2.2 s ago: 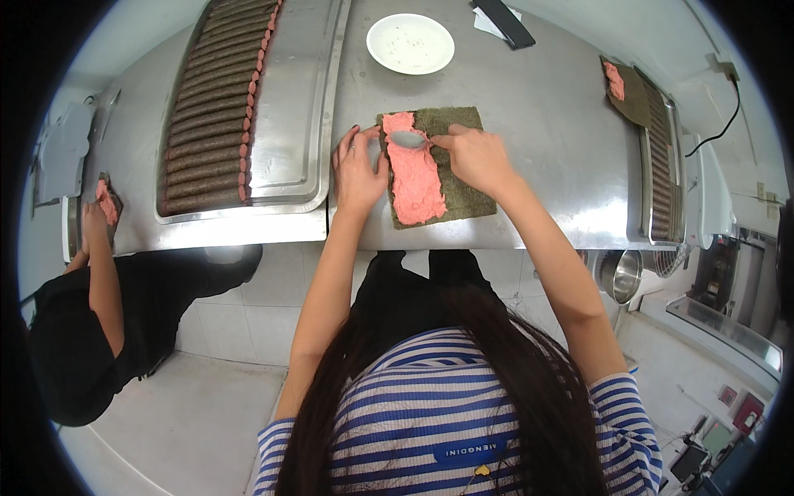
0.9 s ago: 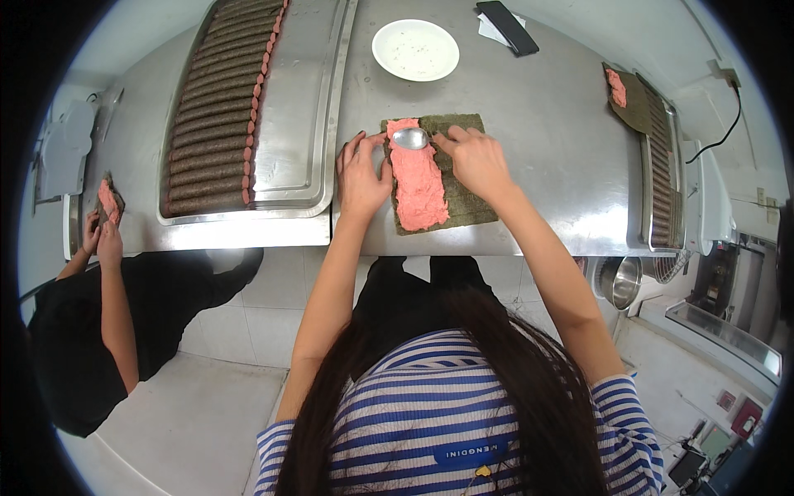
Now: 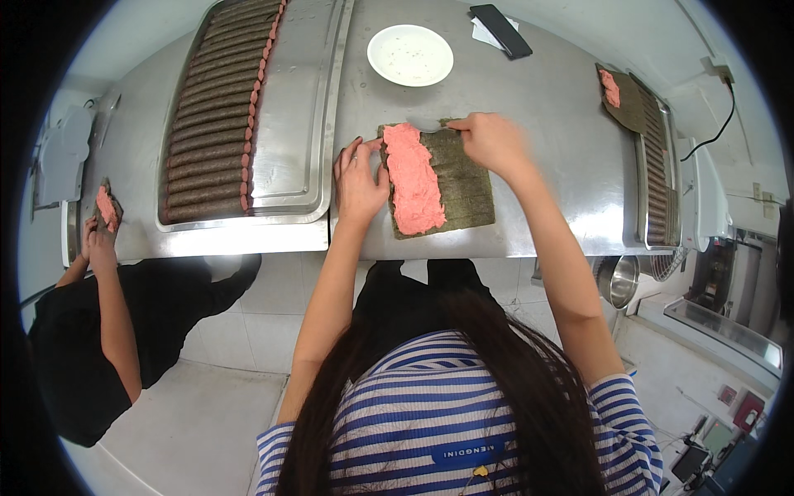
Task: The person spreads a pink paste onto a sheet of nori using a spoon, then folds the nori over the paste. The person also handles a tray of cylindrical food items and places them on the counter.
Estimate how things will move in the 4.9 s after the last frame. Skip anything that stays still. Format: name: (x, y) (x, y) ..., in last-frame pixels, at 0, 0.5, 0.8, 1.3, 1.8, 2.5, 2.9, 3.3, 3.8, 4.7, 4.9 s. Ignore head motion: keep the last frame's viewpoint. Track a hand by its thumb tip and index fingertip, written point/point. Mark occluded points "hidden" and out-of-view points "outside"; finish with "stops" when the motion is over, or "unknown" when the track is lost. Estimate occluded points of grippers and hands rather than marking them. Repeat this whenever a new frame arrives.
metal spoon: (429, 125) (408, 135) (421, 148) (421, 136) (417, 144) (423, 186) (410, 162) (409, 145) (418, 135) (428, 153) (434, 134)
right hand: (470, 134)/(452, 128) (450, 139)/(430, 132) (464, 158)/(444, 146) (460, 146)/(442, 134) (457, 163)/(438, 150) (462, 192)/(442, 180) (444, 177)/(437, 163) (444, 158)/(429, 145) (448, 152)/(442, 145) (465, 158)/(450, 153) (472, 143)/(456, 138)

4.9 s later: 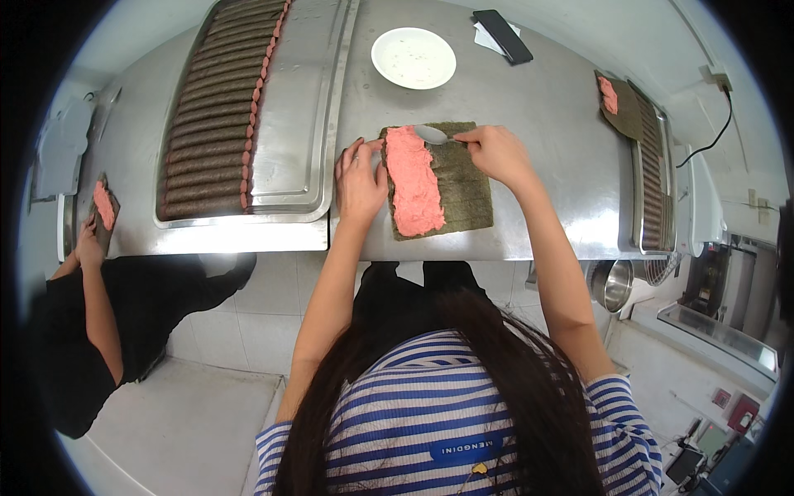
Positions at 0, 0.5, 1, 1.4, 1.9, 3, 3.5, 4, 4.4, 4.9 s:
metal spoon: (437, 136) (437, 136) (425, 147) (433, 206) (421, 151) (423, 161) (425, 173) (420, 141) (427, 126) (417, 216)
left hand: (378, 165)/(378, 144) (378, 167)/(377, 149) (372, 168)/(371, 152) (376, 167)/(375, 149) (382, 174)/(384, 146) (370, 178)/(375, 154) (384, 212)/(376, 178) stops
right hand: (474, 147)/(458, 141) (474, 149)/(457, 141) (462, 162)/(444, 153) (477, 204)/(455, 197) (462, 168)/(444, 153) (461, 177)/(442, 168) (467, 180)/(447, 170) (460, 146)/(443, 139) (465, 139)/(449, 131) (463, 223)/(443, 211)

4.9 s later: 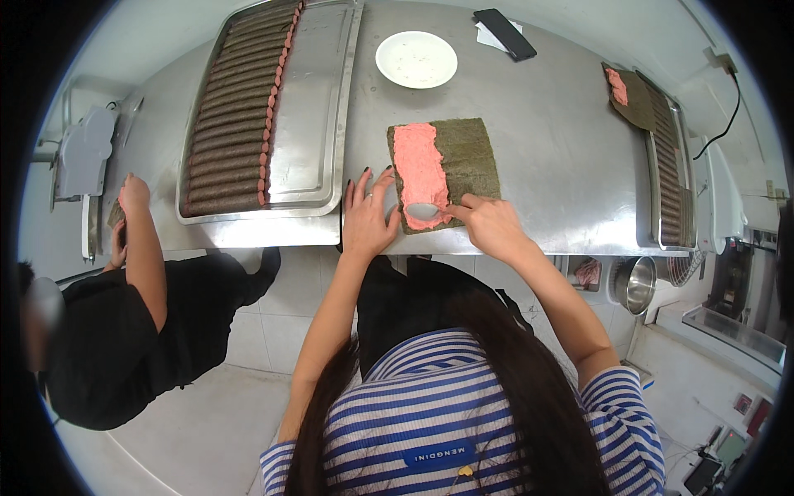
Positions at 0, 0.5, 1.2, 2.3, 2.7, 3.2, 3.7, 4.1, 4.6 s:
metal spoon: (427, 211) (426, 158) (421, 187) (424, 144) (427, 191) (425, 188) (415, 141) (414, 124) (424, 138)
right hand: (472, 217)/(453, 206) (460, 175)/(451, 161) (460, 215)/(444, 195) (461, 160)/(445, 150) (466, 192)/(445, 187) (463, 188)/(445, 183) (445, 143)/(435, 138) (447, 137)/(440, 131) (452, 166)/(440, 149)

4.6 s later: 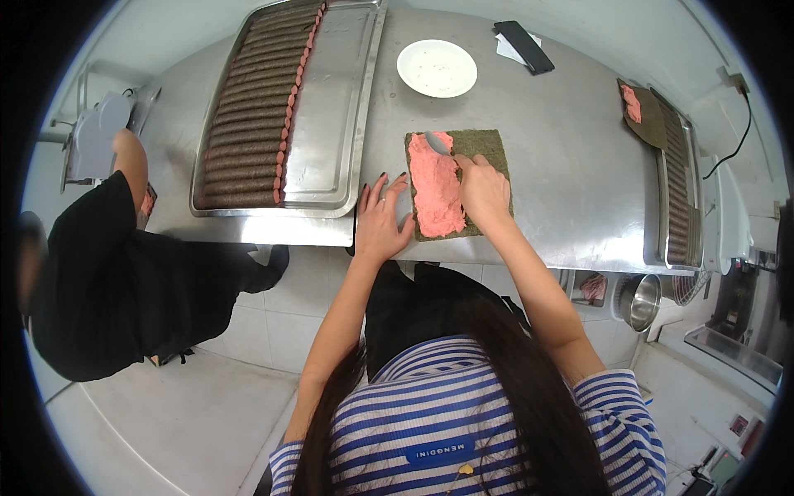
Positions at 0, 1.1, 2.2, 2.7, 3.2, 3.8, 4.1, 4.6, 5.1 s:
metal spoon: (440, 146) (438, 126) (443, 230) (458, 230) (468, 194) (458, 233) (456, 189) (454, 226) (438, 213)
right hand: (467, 176)/(456, 159) (472, 137)/(460, 132) (479, 248)/(468, 232) (492, 244)/(482, 233) (505, 211)/(487, 200) (497, 237)/(480, 229) (495, 202)/(477, 194) (496, 237)/(474, 227) (479, 214)/(460, 209)

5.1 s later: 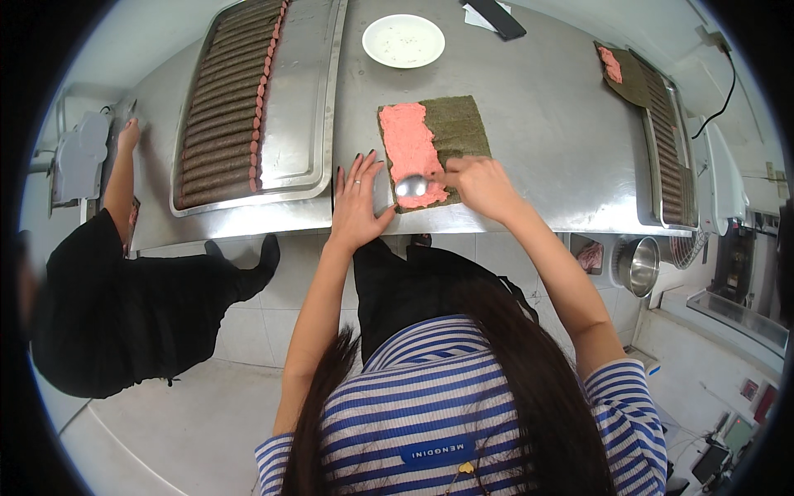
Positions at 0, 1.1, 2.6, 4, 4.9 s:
metal spoon: (417, 185) (406, 117) (444, 112) (427, 149) (410, 217)
right hand: (459, 181)/(439, 178) (447, 114)/(424, 111) (476, 117)/(461, 112) (466, 162)/(448, 154) (450, 236)/(435, 220)

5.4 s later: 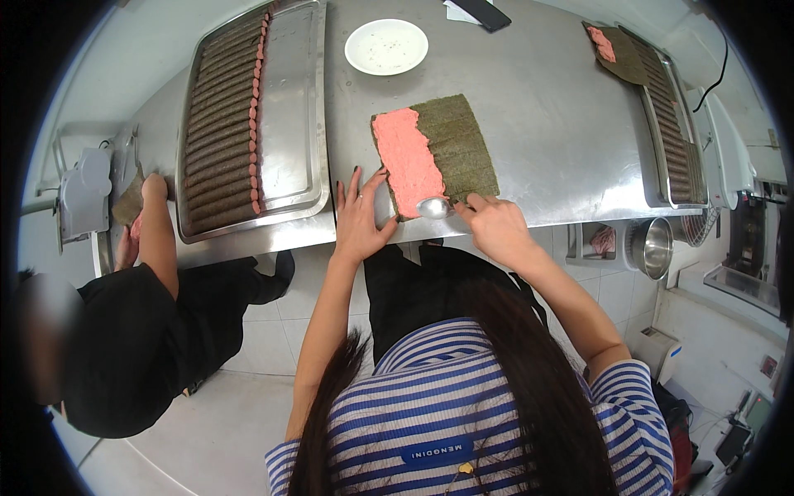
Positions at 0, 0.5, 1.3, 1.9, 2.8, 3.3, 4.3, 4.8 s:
metal spoon: (438, 207) (438, 185) (424, 107) (422, 106) (436, 149) (456, 214) (461, 200) (459, 223)
right hand: (476, 221)/(462, 208) (481, 181)/(462, 176) (461, 111)/(442, 106) (460, 114)/(444, 106) (470, 162)/(457, 158) (494, 231)/(481, 225) (485, 222)/(474, 209) (485, 244)/(476, 230)

